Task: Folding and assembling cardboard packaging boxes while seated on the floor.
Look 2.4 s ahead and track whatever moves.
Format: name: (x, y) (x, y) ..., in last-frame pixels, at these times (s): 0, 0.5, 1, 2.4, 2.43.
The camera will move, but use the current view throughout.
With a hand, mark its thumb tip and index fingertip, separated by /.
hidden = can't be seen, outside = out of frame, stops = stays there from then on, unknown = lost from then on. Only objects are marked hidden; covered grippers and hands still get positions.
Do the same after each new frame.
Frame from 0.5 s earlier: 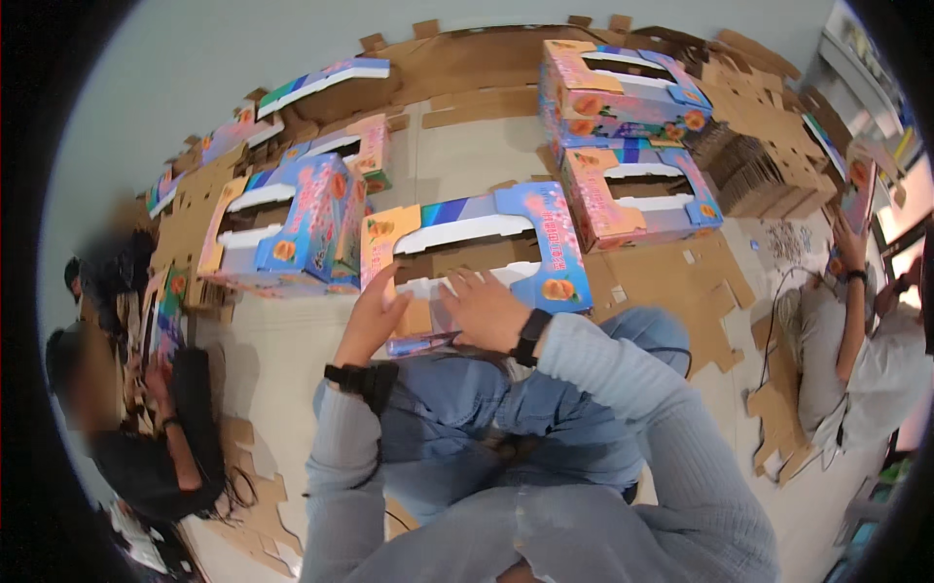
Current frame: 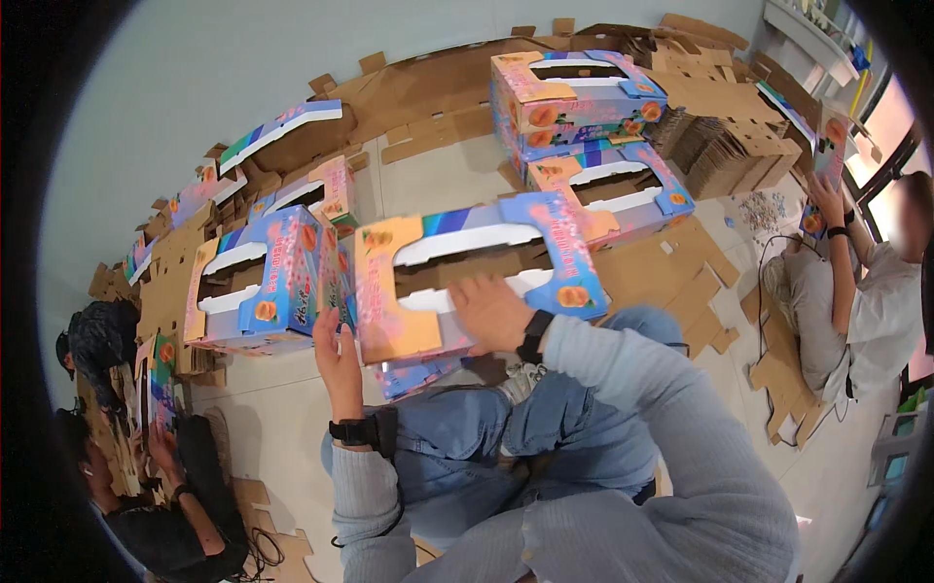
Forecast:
blue and orange peach-print cardboard box: (476, 277) (599, 181) stops
blue and orange peach-print cardboard box: (260, 280) (260, 280) (260, 280) (392, 282) (394, 280)
left hand: (344, 328)/(326, 308) (361, 328)/(341, 305) (373, 328)/(353, 300) (509, 311)/(474, 260) (515, 309)/(480, 259)
right hand: (476, 349)/(457, 286) (605, 237)/(596, 193) (534, 275)/(518, 239) (542, 296)/(530, 271) (545, 294)/(533, 268)

